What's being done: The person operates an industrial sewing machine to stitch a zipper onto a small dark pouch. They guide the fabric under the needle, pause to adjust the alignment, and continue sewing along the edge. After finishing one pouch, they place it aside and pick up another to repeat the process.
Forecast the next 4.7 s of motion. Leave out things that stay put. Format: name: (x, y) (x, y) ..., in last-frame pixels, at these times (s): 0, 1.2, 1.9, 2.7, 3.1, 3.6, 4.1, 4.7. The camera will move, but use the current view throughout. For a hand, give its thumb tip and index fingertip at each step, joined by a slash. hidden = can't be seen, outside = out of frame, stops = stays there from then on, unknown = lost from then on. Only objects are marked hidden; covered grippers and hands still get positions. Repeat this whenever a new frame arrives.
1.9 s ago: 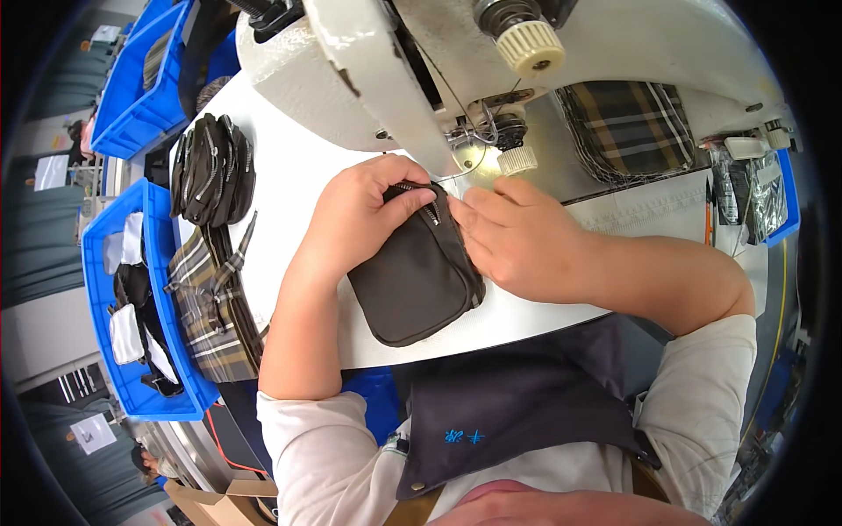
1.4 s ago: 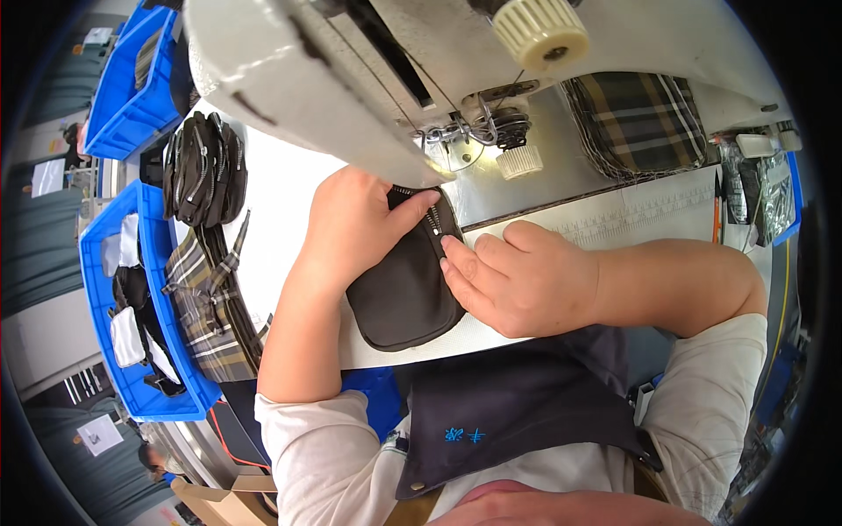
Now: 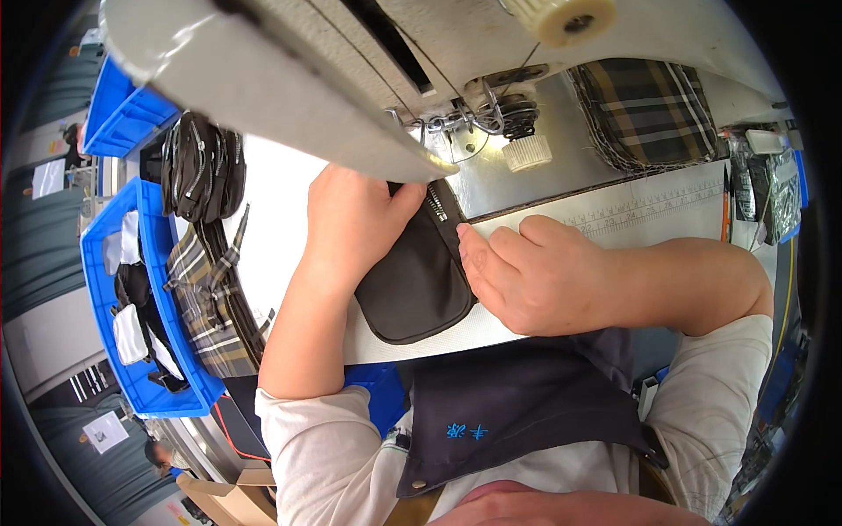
dark zippered pouch with plaid lining: (412, 260) (408, 214) (406, 189) (395, 169) (395, 168) (385, 153) (389, 151) (389, 146)
left hand: (412, 178)/(404, 163) (427, 122)/(417, 106) (413, 106)/(416, 83) (436, 213)/(446, 171) (442, 210)/(447, 178) (435, 186)/(439, 152) (418, 155)/(408, 140) (405, 162)/(407, 128)
right hand: (496, 278)/(488, 257) (498, 228)/(486, 211) (484, 214)/(475, 173) (492, 222)/(483, 194) (492, 234)/(485, 207) (484, 230)/(471, 188) (481, 164)/(486, 159) (456, 143)/(457, 133)

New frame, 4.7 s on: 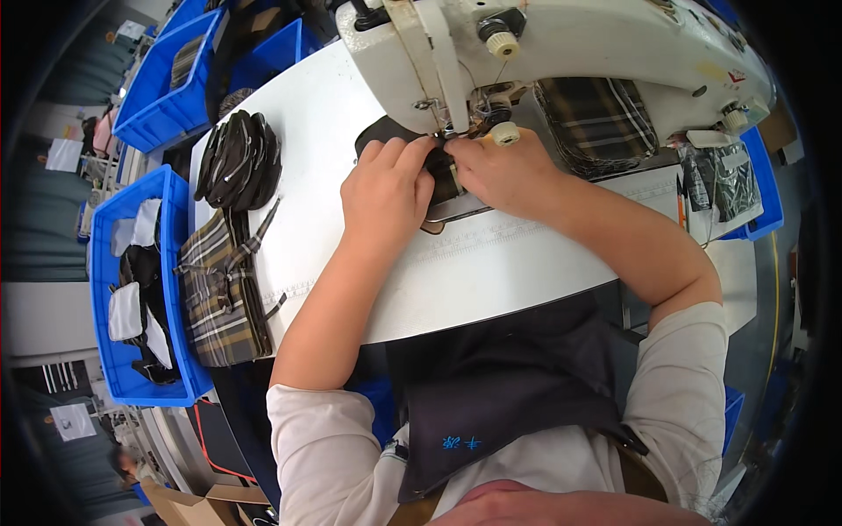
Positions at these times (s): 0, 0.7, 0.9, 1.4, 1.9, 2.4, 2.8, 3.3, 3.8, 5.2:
left hand: (419, 173)/(424, 146) (429, 174)/(428, 150) (434, 177)/(434, 154) (436, 183)/(441, 171) (440, 199)/(453, 179) (444, 192)/(454, 176) (436, 175)/(444, 159) (431, 170)/(438, 158) (436, 170)/(438, 157) (433, 163)/(432, 153)
right hand: (458, 164)/(459, 155) (455, 162)/(459, 158) (464, 166)/(469, 164) (475, 205)/(476, 192) (473, 240)/(462, 214) (478, 234)/(468, 214) (473, 234)/(464, 199) (464, 266)/(439, 210) (461, 268)/(441, 215) (459, 261)/(451, 192)

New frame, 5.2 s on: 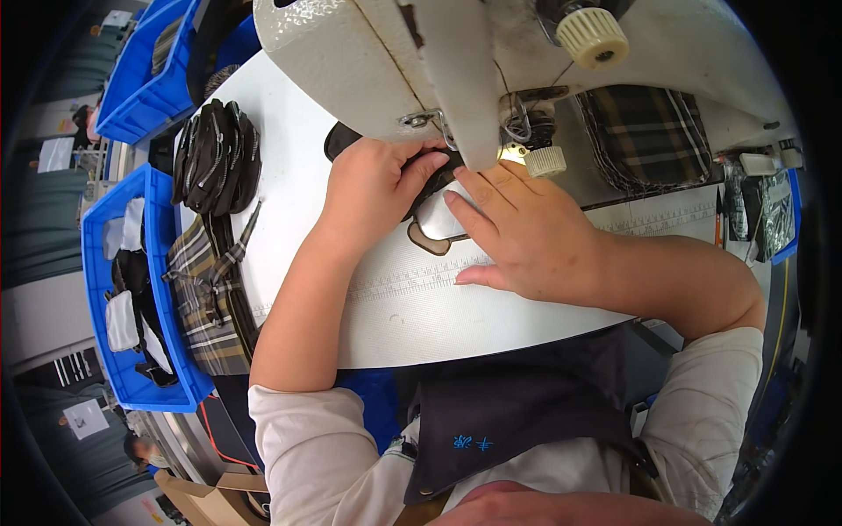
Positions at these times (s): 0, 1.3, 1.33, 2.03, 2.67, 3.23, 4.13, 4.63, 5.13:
dark zippered pouch with plaid lining: (392, 163) (389, 165) (388, 166) (391, 172) (392, 172) (390, 170) (394, 178) (392, 185) (384, 191)
left hand: (438, 159)/(437, 145) (443, 159)/(440, 144) (443, 159)/(439, 144) (433, 215)/(440, 166) (431, 200)/(445, 174) (443, 204)/(448, 181) (424, 155)/(426, 143) (435, 220)/(445, 178) (429, 187)/(432, 169)
right hand: (466, 278)/(460, 197) (476, 251)/(472, 187) (474, 251)/(472, 185) (474, 251)/(461, 197) (482, 246)/(462, 203) (489, 235)/(476, 207) (489, 227)/(474, 204) (487, 229)/(479, 211) (491, 235)/(468, 204)

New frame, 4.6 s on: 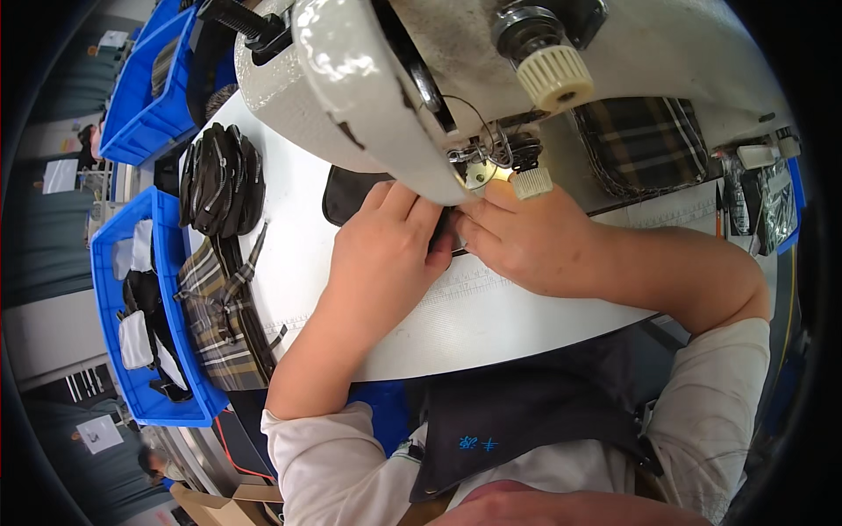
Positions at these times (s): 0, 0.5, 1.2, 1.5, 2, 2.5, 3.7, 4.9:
left hand: (434, 236)/(441, 194) (427, 202)/(428, 185) (427, 210)/(442, 189) (433, 219)/(454, 191) (440, 221)/(458, 190) (430, 204)/(444, 180) (435, 210)/(442, 184) (448, 218)/(456, 193)
right hand: (485, 241)/(476, 224) (490, 247)/(465, 218) (487, 240)/(484, 228) (494, 216)/(493, 206) (499, 211)/(476, 190) (495, 214)/(493, 207) (501, 225)/(456, 199) (497, 221)/(487, 210)

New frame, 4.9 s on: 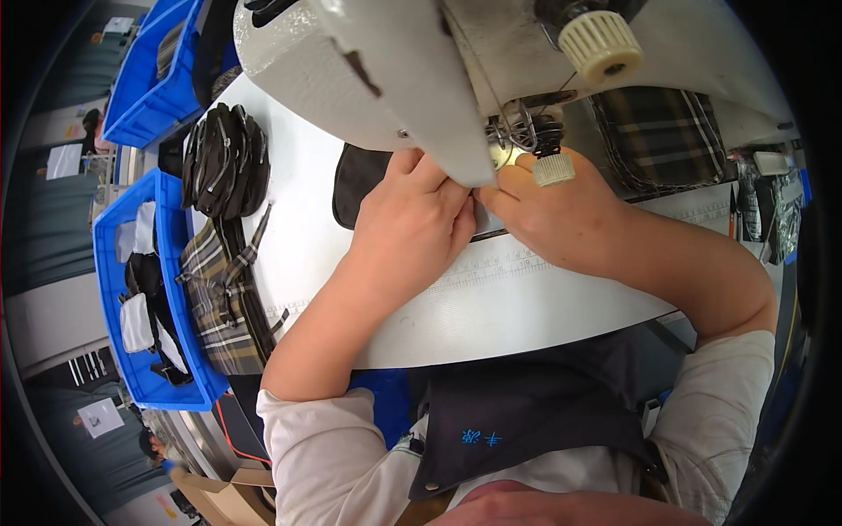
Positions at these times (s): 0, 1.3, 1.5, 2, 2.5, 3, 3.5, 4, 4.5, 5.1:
dark zippered pouch with plaid lining: (400, 191) (414, 194) (412, 193) (410, 191) (409, 196) (409, 191) (404, 183) (401, 185) (402, 178) (395, 166)
left hand: (460, 204)/(469, 178) (482, 222)/(469, 163) (464, 236)/(467, 158) (450, 205)/(472, 165) (449, 216)/(473, 179) (452, 213)/(473, 178) (449, 199)/(463, 157) (446, 187)/(457, 163) (453, 183)/(468, 164) (451, 166)/(452, 147)
right hand: (510, 209)/(500, 197) (518, 196)/(507, 182) (519, 219)/(505, 204) (504, 249)/(490, 218) (508, 255)/(499, 224) (508, 252)/(496, 220) (509, 237)/(500, 217) (509, 238)/(490, 207) (511, 241)/(491, 212) (509, 227)/(479, 203)

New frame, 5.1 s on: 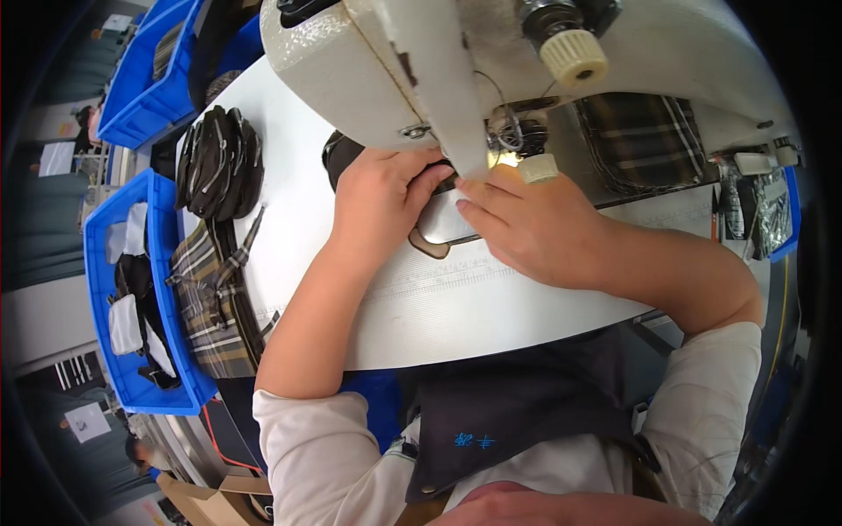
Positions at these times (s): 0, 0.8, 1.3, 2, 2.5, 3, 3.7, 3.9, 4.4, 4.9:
dark zippered pouch with plaid lining: (387, 171) (395, 152) (395, 160) (393, 155) (393, 158) (392, 154) (392, 153) (388, 156) (384, 156) (388, 171)
left hand: (440, 172)/(442, 154) (445, 162)/(447, 148) (435, 188)/(447, 150) (432, 161)/(429, 140) (437, 171)/(443, 149) (457, 165)/(443, 149) (446, 169)/(440, 147) (443, 179)/(437, 151) (441, 170)/(440, 151) (429, 181)/(438, 155)
right hand: (496, 231)/(467, 207) outside (467, 351)/(459, 331) (484, 166)/(479, 165) (477, 164)/(485, 163) (474, 165)/(481, 166) (485, 168)/(481, 173) (481, 164)/(481, 169) (483, 180)/(480, 172) (490, 214)/(470, 185)

